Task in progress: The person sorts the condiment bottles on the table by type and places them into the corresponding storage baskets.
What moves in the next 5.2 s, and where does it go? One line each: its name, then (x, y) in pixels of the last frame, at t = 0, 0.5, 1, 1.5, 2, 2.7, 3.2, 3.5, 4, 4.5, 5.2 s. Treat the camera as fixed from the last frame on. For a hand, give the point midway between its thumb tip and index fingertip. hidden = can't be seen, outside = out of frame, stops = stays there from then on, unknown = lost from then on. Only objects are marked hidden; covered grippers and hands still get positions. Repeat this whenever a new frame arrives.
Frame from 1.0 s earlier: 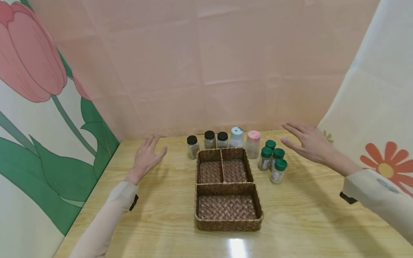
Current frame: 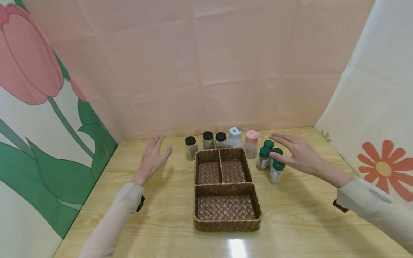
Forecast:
black-capped glass spice jar: (192, 148) (192, 148) (192, 148) (192, 148) (192, 148) (192, 148) (192, 147) (191, 147) (191, 147) (187, 142) (186, 137)
left hand: (179, 141) (181, 141) (184, 141) (187, 141) (194, 141) (200, 139) (202, 140) (203, 140) (203, 142) (199, 137) (197, 131)
right hand: (281, 146) (277, 153) (273, 159) (267, 164) (261, 172) (259, 175) stops

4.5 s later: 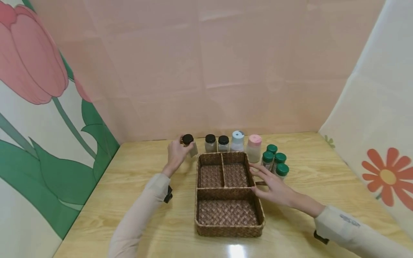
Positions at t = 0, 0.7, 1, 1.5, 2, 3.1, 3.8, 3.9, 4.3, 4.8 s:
black-capped glass spice jar: (190, 145) (189, 139) (190, 139) (197, 142) (203, 148) (210, 161) stops
left hand: (201, 140) (200, 134) (201, 133) (208, 135) (214, 141) (222, 154) stops

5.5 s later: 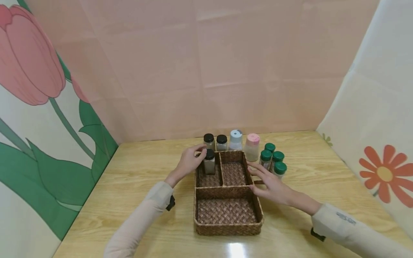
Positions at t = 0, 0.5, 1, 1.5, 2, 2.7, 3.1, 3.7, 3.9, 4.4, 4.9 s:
left hand: (217, 148) (215, 145) (216, 142) (216, 140) (219, 137) (222, 138) (222, 138) (221, 139) (221, 139) (219, 137) (216, 135)

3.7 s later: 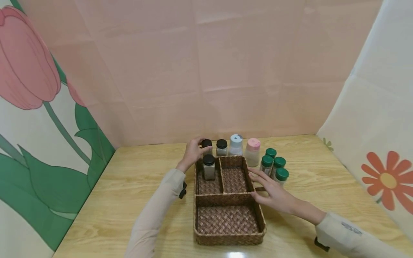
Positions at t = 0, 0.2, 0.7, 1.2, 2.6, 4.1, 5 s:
black-capped glass spice jar: (207, 147) (206, 147) (205, 147) (201, 146) (195, 143) (195, 140) (200, 148)
left hand: (221, 144) (221, 143) (219, 141) (216, 139) (209, 133) (207, 129) (212, 136)

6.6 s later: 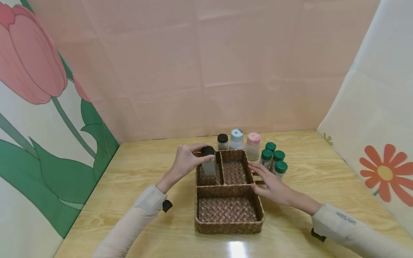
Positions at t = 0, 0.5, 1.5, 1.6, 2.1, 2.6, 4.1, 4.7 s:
black-capped glass spice jar: (209, 161) (210, 168) (210, 171) stops
left hand: (222, 151) (223, 158) (223, 162) stops

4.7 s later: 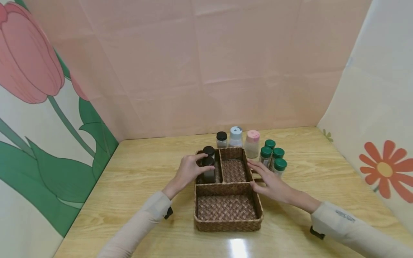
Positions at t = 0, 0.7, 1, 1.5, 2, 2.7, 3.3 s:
left hand: (222, 162) (220, 158) (219, 155) (218, 151) (216, 146) (219, 143) (222, 141)

